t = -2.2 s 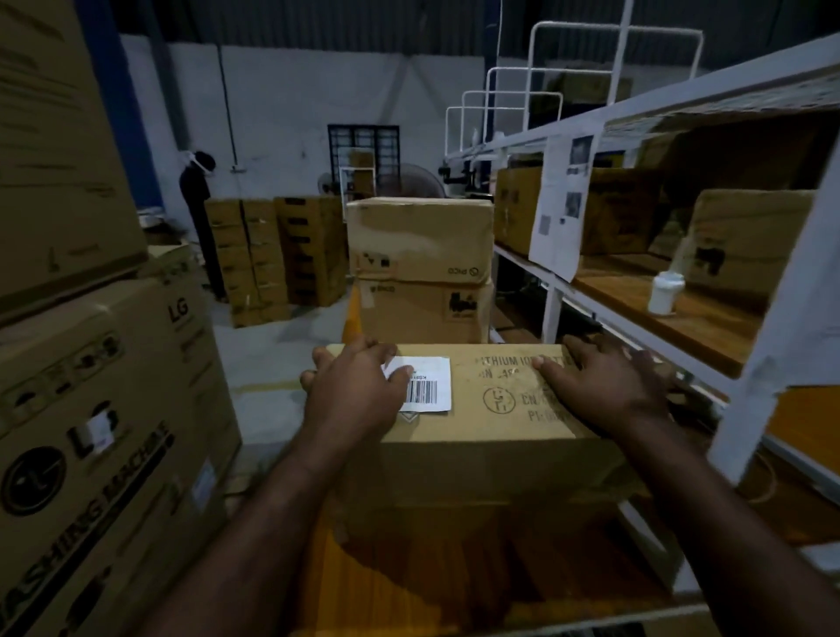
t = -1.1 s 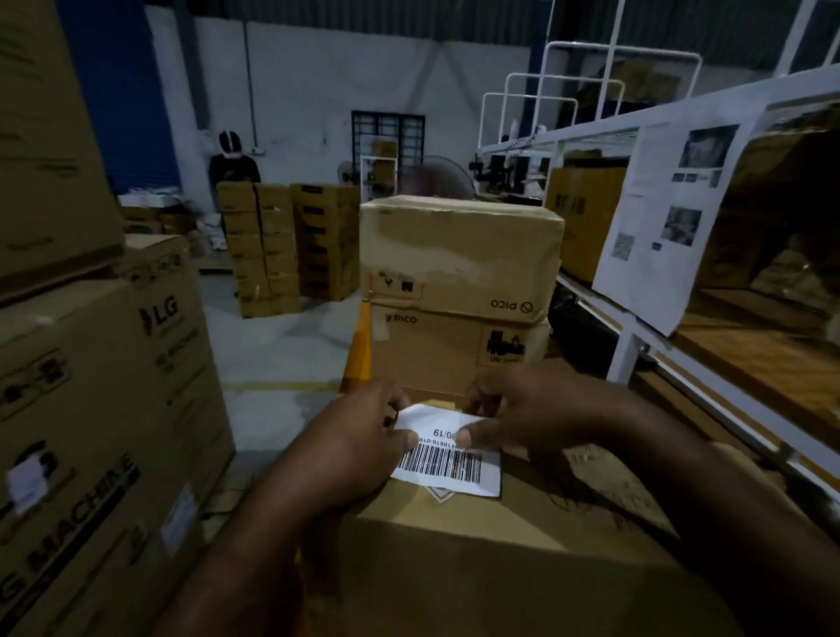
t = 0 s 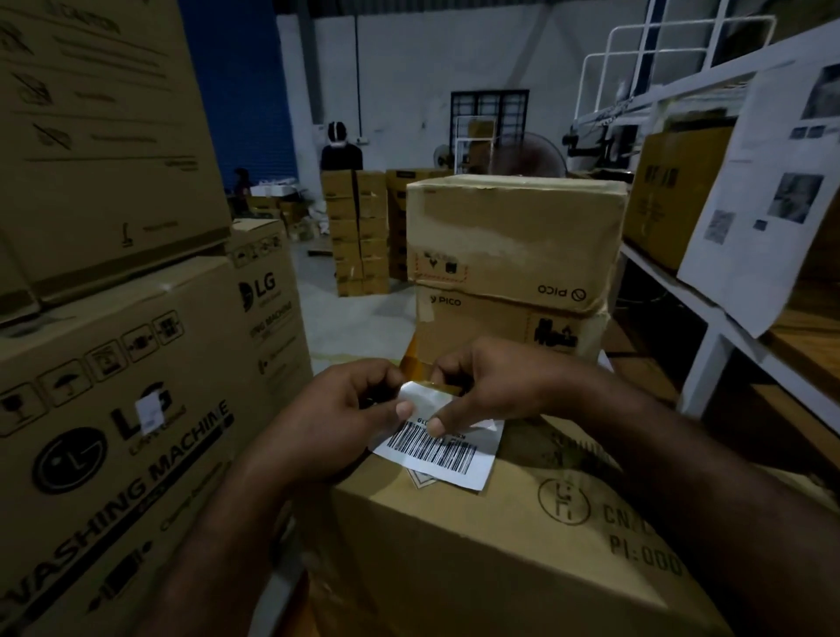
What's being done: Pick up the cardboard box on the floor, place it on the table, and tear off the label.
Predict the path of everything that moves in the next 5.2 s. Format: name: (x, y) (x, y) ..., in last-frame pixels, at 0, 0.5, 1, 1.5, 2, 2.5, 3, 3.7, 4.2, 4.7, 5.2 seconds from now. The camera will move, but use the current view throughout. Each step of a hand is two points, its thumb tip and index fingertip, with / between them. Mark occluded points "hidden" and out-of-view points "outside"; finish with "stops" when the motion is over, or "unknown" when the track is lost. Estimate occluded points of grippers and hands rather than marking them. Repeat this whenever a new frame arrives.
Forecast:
white barcode label marked 50:19: (440, 439) (443, 439) (443, 436) (444, 435) (447, 430) (447, 417) (378, 350) (372, 347) (373, 351) (357, 332) (384, 337)
left hand: (407, 404)/(416, 404) (426, 419)/(407, 415) (425, 420)/(417, 419) (439, 434)/(425, 429) (428, 429)/(435, 423) (426, 412)/(433, 413) (349, 349)/(371, 351) (345, 341)/(362, 344) (345, 340)/(354, 345) (339, 333)/(339, 347) (365, 340)/(360, 352)
right hand: (427, 428)/(428, 406) (433, 424)/(428, 412) (436, 433)/(425, 420) (443, 434)/(429, 420) (453, 439)/(439, 426) (460, 425)/(441, 418) (444, 455)/(434, 418) (412, 421)/(422, 414) (411, 449)/(434, 435) (409, 454)/(433, 438) (424, 449)/(456, 449)

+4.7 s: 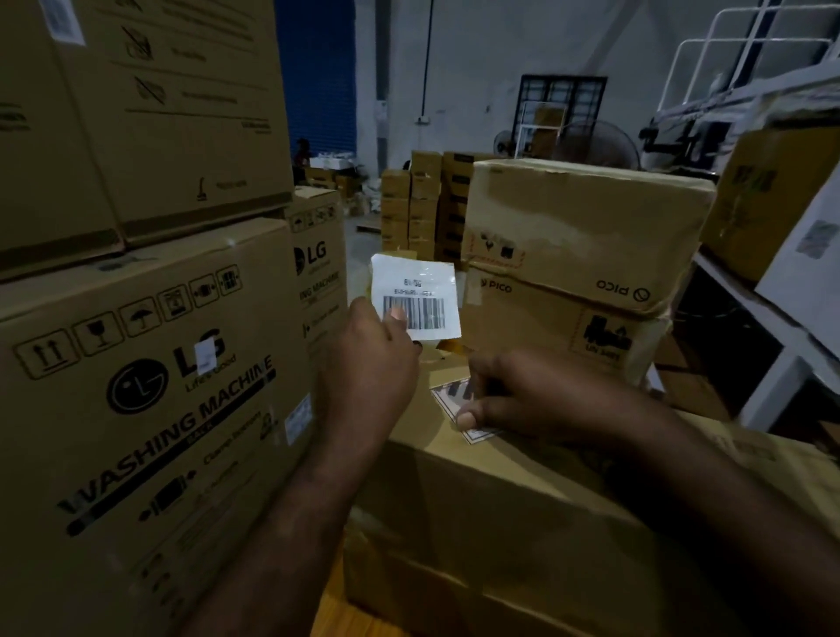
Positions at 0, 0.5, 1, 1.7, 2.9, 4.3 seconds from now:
long cardboard box with hazard diamond: (571, 512) (571, 512) (571, 512) (571, 512) (571, 512) (564, 383)
white barcode label marked 50:19: (416, 298) (441, 306) (448, 309) (452, 311) (442, 305) (498, 274)
left hand: (398, 298)/(395, 312) (422, 307)/(415, 319) (428, 308)/(421, 322) (429, 309)/(422, 320) (418, 304)/(422, 311) (481, 273)/(480, 275)
right hand: (453, 423)/(478, 411) (468, 420)/(500, 425) (478, 412)/(511, 417) (490, 422)/(533, 430) (417, 470)/(446, 413) (505, 366)/(529, 304)

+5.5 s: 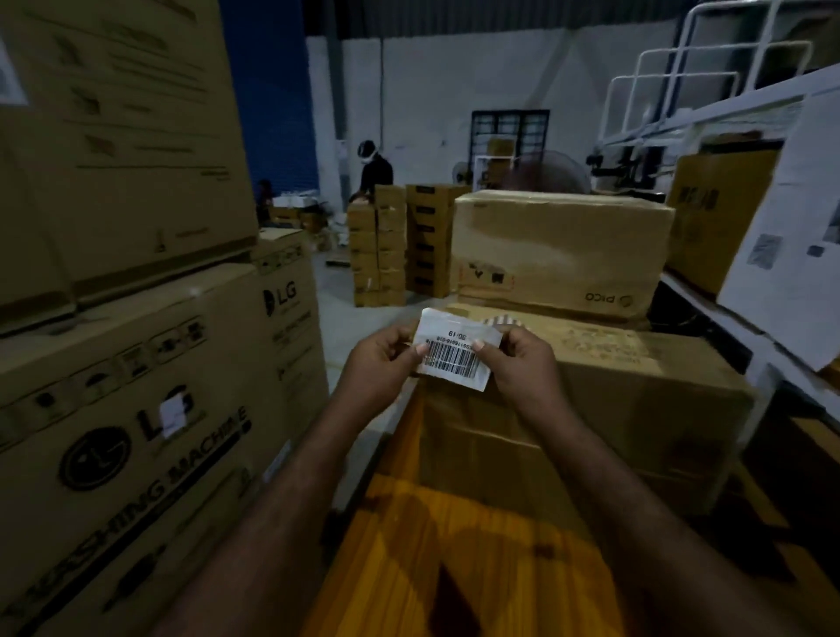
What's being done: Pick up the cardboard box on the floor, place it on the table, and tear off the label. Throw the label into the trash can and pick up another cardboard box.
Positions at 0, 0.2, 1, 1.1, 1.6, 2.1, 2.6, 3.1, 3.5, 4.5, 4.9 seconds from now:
white barcode label marked 50:19: (455, 349) (381, 401) outside outside outside outside outside outside hidden hidden hidden
left hand: (423, 347)/(428, 344) (345, 402)/(350, 416) outside outside unknown
right hand: (476, 344)/(475, 340) (401, 393)/(403, 383) outside outside outside outside outside outside unknown

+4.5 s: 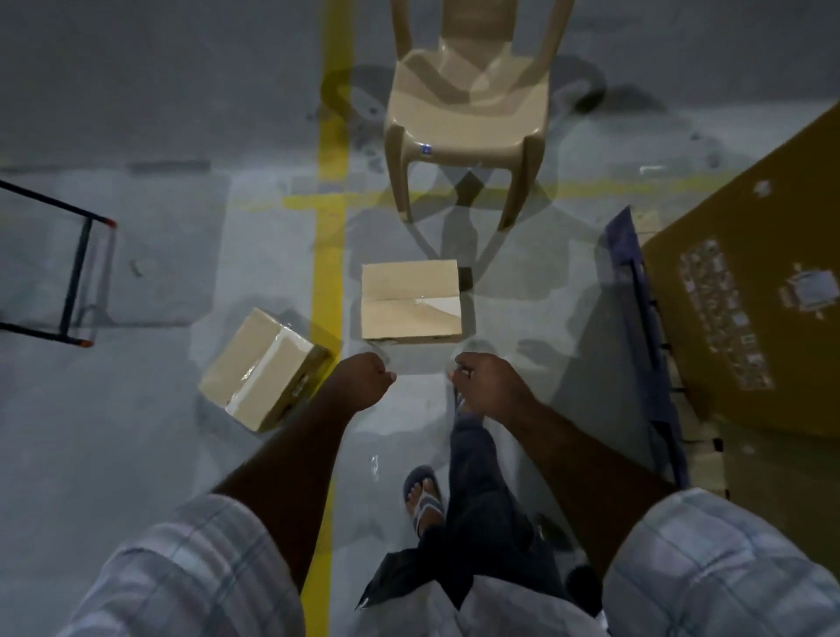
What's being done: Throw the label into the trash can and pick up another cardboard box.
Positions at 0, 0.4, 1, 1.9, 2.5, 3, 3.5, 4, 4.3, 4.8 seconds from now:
small PICO cardboard box with UN 3481 mark: (411, 301) (411, 301) (408, 296) (285, 288) (135, 547) hidden hidden hidden hidden hidden
white barcode label marked 50:21: (385, 346) (385, 346) (385, 346) (261, 366) outside outside hidden hidden hidden hidden
left hand: (391, 369)/(377, 383) (388, 323)/(372, 319) (381, 332)/(362, 315) (204, 309)/(165, 337) outside unknown
right hand: (449, 372)/(455, 366) (439, 318)/(447, 315) (428, 321)/(436, 303) (251, 216)/(273, 198) outside unknown

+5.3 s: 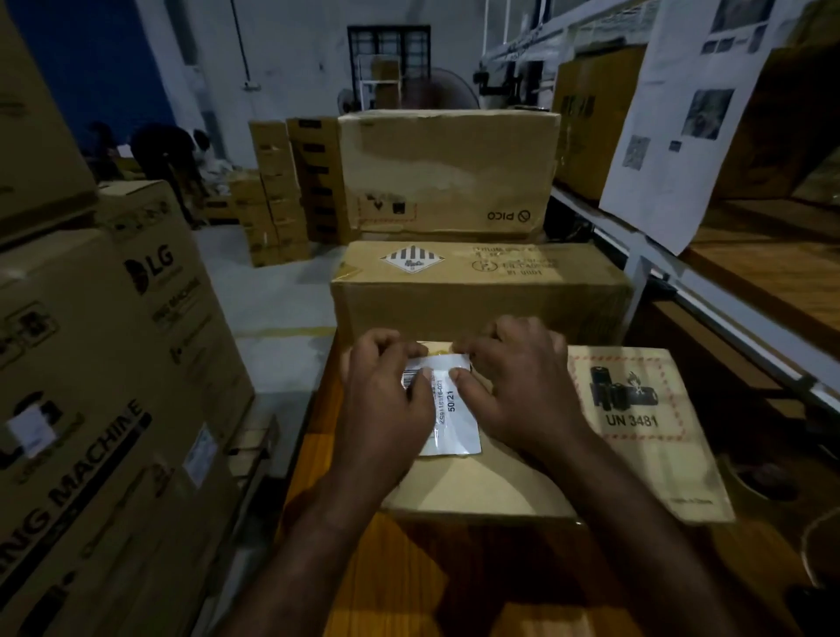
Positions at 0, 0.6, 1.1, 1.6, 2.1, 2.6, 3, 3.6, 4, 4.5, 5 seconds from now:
white barcode label marked 50:21: (441, 405) (442, 398) (443, 397) (445, 392) (441, 384) (438, 379) (439, 375) (447, 368) (441, 332) (439, 298) (429, 296)
left hand: (420, 371)/(419, 351) (411, 363)/(418, 350) (422, 360)/(425, 333) (433, 360)/(437, 344) (433, 379)/(436, 352) (428, 384)/(427, 350) (424, 402)/(425, 349) (430, 388)/(429, 350) (424, 347)/(425, 340) (434, 309)/(435, 302) (422, 307)/(418, 303)
right hand: (455, 368)/(458, 350) (454, 354)/(452, 338) (441, 354)/(443, 351) (442, 359)/(444, 355) (442, 361)/(458, 366) (439, 381)/(441, 367) (443, 380)/(447, 369) (447, 391)/(452, 374) (453, 374)/(451, 346) (440, 394)/(464, 386) (429, 379)/(435, 382)

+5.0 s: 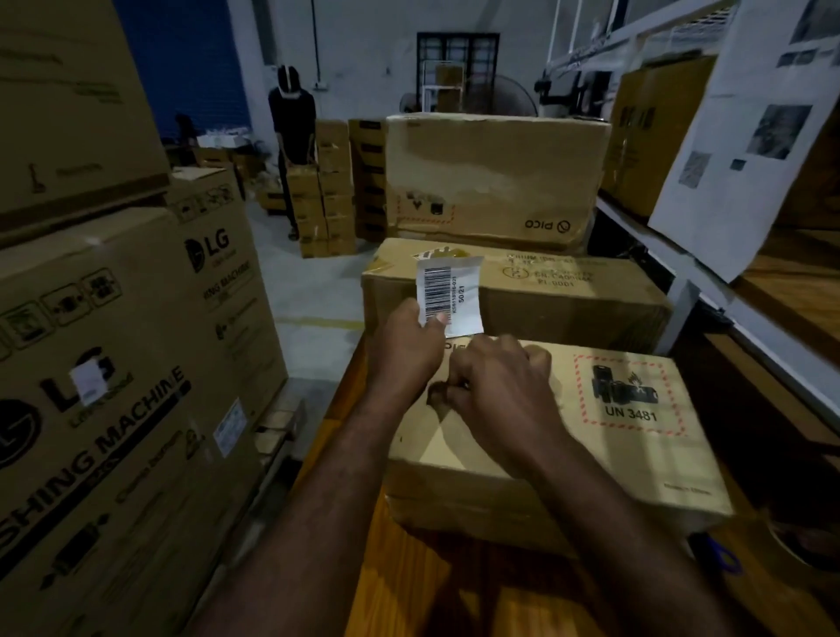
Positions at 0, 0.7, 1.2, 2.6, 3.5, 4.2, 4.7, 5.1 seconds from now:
white barcode label marked 50:21: (450, 297) (440, 289) (434, 290) (431, 297) (429, 295) (437, 297) (435, 294) (405, 285)
left hand: (443, 307)/(440, 304) (430, 302)/(428, 297) (427, 306)/(432, 297) (424, 307)/(424, 306) (422, 305)/(421, 309) (431, 306)/(436, 305) (427, 306)/(427, 303) (401, 304)/(403, 299)
right hand: (440, 379)/(445, 383) (422, 419)/(425, 418) (394, 394)/(422, 341) (409, 405)/(418, 356) (388, 463)/(417, 408) (439, 448)/(455, 396) (398, 436)/(406, 383) (445, 408)/(448, 422)

